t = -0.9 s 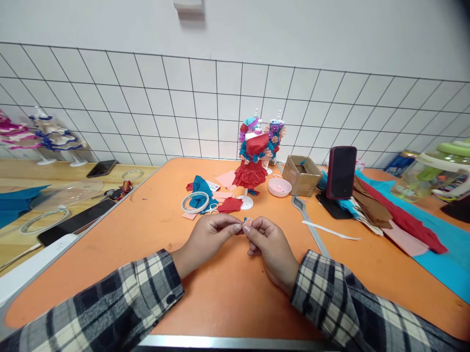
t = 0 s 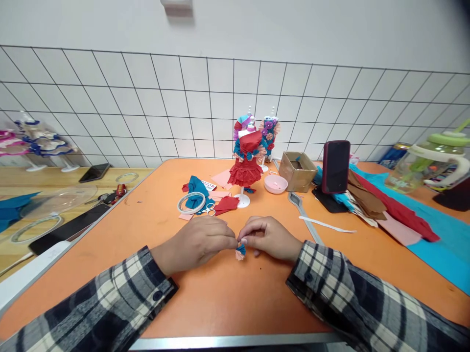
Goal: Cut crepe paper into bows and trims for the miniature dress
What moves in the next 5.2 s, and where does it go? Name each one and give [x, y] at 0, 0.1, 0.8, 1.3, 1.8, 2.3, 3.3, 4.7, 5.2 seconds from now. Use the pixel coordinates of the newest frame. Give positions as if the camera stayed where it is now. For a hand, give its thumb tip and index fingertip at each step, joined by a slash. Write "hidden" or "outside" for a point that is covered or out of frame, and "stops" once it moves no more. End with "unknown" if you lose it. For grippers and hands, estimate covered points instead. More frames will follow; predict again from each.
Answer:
small teal and pink crepe paper trim: [240, 251] [240, 252] [239, 244] [230, 213] [241, 231] [240, 236] [238, 230] [235, 226] [234, 222]
left hand: [228, 244]/[242, 252] [228, 243]/[242, 252] [232, 241]/[234, 247] [227, 216]/[228, 218] [239, 234]/[238, 238] [241, 237]/[242, 241] [240, 234]/[239, 234] [242, 234]/[240, 233] [239, 228]/[239, 228]
right hand: [239, 241]/[237, 242] [241, 241]/[238, 242] [240, 241]/[243, 242] [247, 231]/[232, 221] [238, 241]/[233, 212] [245, 236]/[240, 234] [242, 232]/[244, 234] [240, 226]/[242, 229] [243, 222]/[244, 225]

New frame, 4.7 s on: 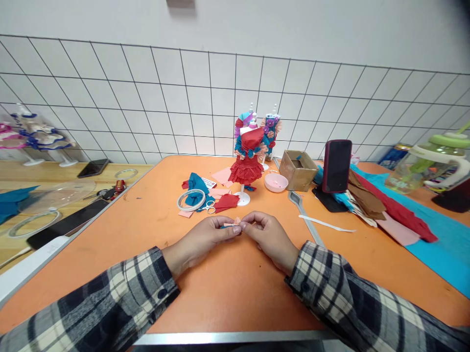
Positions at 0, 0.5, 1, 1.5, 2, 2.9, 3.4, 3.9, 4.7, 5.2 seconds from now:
small teal and pink crepe paper trim: [235, 224] [234, 220] [238, 223] [239, 233] [238, 220] [195, 190] [207, 196] [222, 216] [225, 216] [224, 219]
small metal scissors: [209, 205] [209, 205] [209, 205] [209, 205] [209, 205] [207, 212] [232, 227] [235, 242] stops
red crepe paper scrap: [227, 202] [227, 202] [227, 202] [227, 202] [227, 202] [230, 206] [233, 208] [237, 207] stops
left hand: [242, 231]/[240, 230] [239, 225]/[239, 226] [242, 230]/[240, 229] [244, 242]/[241, 247] [237, 228]/[237, 228] [199, 190]/[200, 193] [208, 203]/[206, 203] [227, 221]/[223, 223] stops
right hand: [240, 223]/[242, 227] [243, 220]/[244, 223] [243, 224]/[242, 227] [236, 236]/[234, 225] [243, 220]/[242, 219] [220, 213]/[217, 215] [229, 237]/[227, 234] [227, 262]/[234, 250] [228, 254]/[236, 256] [227, 256]/[236, 257]

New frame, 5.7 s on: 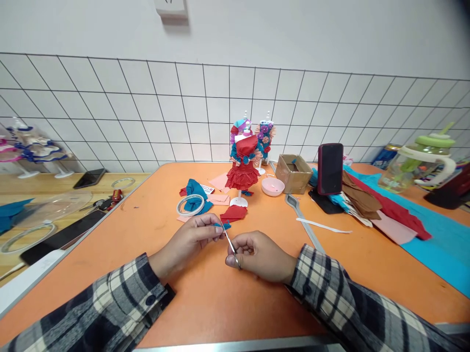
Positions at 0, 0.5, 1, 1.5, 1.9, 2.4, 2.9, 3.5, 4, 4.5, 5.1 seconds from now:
small teal and pink crepe paper trim: [221, 226] [221, 229] [220, 228] [215, 212] [216, 215] [227, 229] [223, 229] [224, 227] [222, 231] [196, 215] [196, 217]
small metal scissors: [232, 248] [233, 249] [237, 241] [261, 230] [257, 231] [259, 234] [259, 234] [259, 234] hidden hidden hidden
red crepe paper scrap: [234, 213] [234, 213] [234, 213] [233, 213] [233, 219] [226, 217] [226, 217] [226, 217] [221, 218] [212, 216] [215, 218]
tiny teal paper offcut: hidden hidden hidden [253, 254] [253, 254] [278, 198] [293, 164] [295, 162] hidden hidden hidden
left hand: [224, 231]/[221, 231] [224, 235]/[222, 232] [225, 233]/[222, 233] [219, 217]/[220, 217] [219, 218]/[220, 220] [232, 234]/[234, 235] [229, 236]/[222, 238] [228, 231]/[223, 236] [227, 235]/[224, 240] [201, 215]/[190, 220] [202, 216]/[195, 222]
right hand: [224, 263]/[232, 265] [226, 264]/[231, 264] [229, 252]/[231, 251] [263, 244]/[258, 229] [259, 238]/[255, 233] [263, 213]/[257, 216] [300, 170]/[298, 167] [304, 172]/[303, 167] [235, 225]/[224, 223] [216, 222]/[216, 218] [217, 225]/[215, 218]

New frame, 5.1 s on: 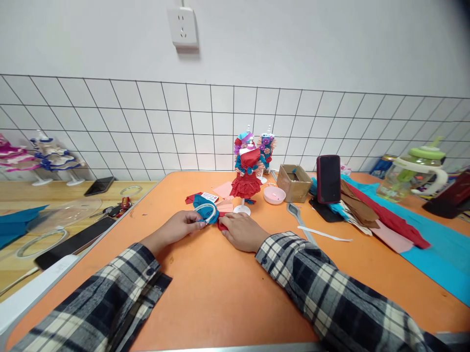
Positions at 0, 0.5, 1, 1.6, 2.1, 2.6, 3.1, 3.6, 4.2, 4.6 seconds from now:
small teal and pink crepe paper trim: [203, 224] [207, 224] [224, 222] [233, 238] [234, 232] [235, 232] [232, 239] stops
red crepe paper scrap: [222, 224] [222, 228] [231, 217] stops
left hand: [209, 223]/[201, 229] [211, 223]/[207, 228] [226, 227]/[226, 232] [236, 245]/[238, 233] [232, 230]/[232, 231] [234, 232]/[232, 229] [235, 237]/[235, 233] [234, 232]/[233, 233] stops
right hand: [223, 232]/[220, 225] [230, 230]/[225, 223] [243, 231]/[238, 224] [239, 236]/[239, 238] [240, 227]/[238, 231] [238, 231]/[239, 233] [235, 237]/[235, 240] [235, 234]/[237, 238] [240, 232]/[238, 232] [238, 236]/[238, 237]

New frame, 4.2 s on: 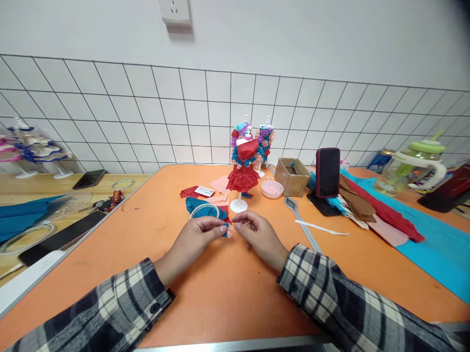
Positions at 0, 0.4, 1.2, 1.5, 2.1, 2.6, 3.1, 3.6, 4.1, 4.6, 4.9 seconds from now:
small teal and pink crepe paper trim: [228, 230] [228, 231] [228, 223] [227, 228] [228, 226] [230, 234] [231, 229] [230, 230] [230, 227] [228, 231] [229, 239]
left hand: [229, 228]/[229, 230] [228, 227]/[229, 230] [229, 229]/[230, 220] [233, 233]/[231, 233] [233, 233]/[229, 237] [232, 240]/[229, 242] [232, 233]/[231, 231] [230, 228]/[229, 229] [231, 233]/[227, 238] [230, 233]/[228, 236] [230, 242]/[230, 245]
right hand: [236, 227]/[234, 227] [234, 231]/[233, 232] [234, 225]/[235, 226] [233, 229]/[232, 226] [232, 226]/[234, 229] [232, 230]/[234, 232] [230, 229]/[235, 231] [231, 228]/[233, 229] [231, 230]/[234, 232] [230, 232]/[231, 230] [229, 236]/[225, 232]

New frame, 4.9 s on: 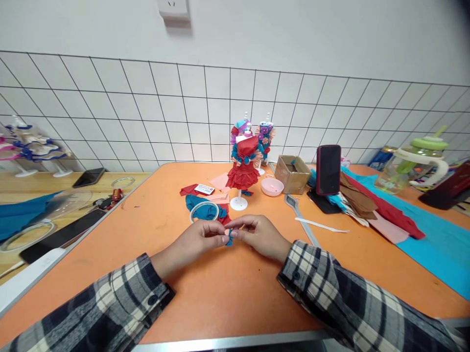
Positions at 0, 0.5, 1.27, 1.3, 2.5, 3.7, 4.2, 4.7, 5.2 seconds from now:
small teal and pink crepe paper trim: [229, 237] [228, 240] [228, 245] [228, 244] [229, 241] [220, 220] [222, 225] [226, 232] [225, 236]
small metal scissors: hidden hidden hidden hidden hidden [246, 223] [233, 240] [234, 247] [237, 246]
left hand: [230, 240]/[230, 243] [230, 240]/[231, 244] [231, 243]/[229, 248] [231, 241]/[230, 245] [232, 242]/[231, 248] [221, 221]/[220, 226] [224, 226]/[222, 229] [228, 233]/[226, 235] [228, 239]/[224, 241]
right hand: [229, 233]/[225, 229] [232, 243]/[225, 235] [231, 242]/[231, 239] [231, 240]/[231, 238] [230, 243]/[229, 242] [251, 233]/[247, 229] [231, 261]/[236, 249] [229, 265]/[237, 256] [233, 263]/[235, 256]

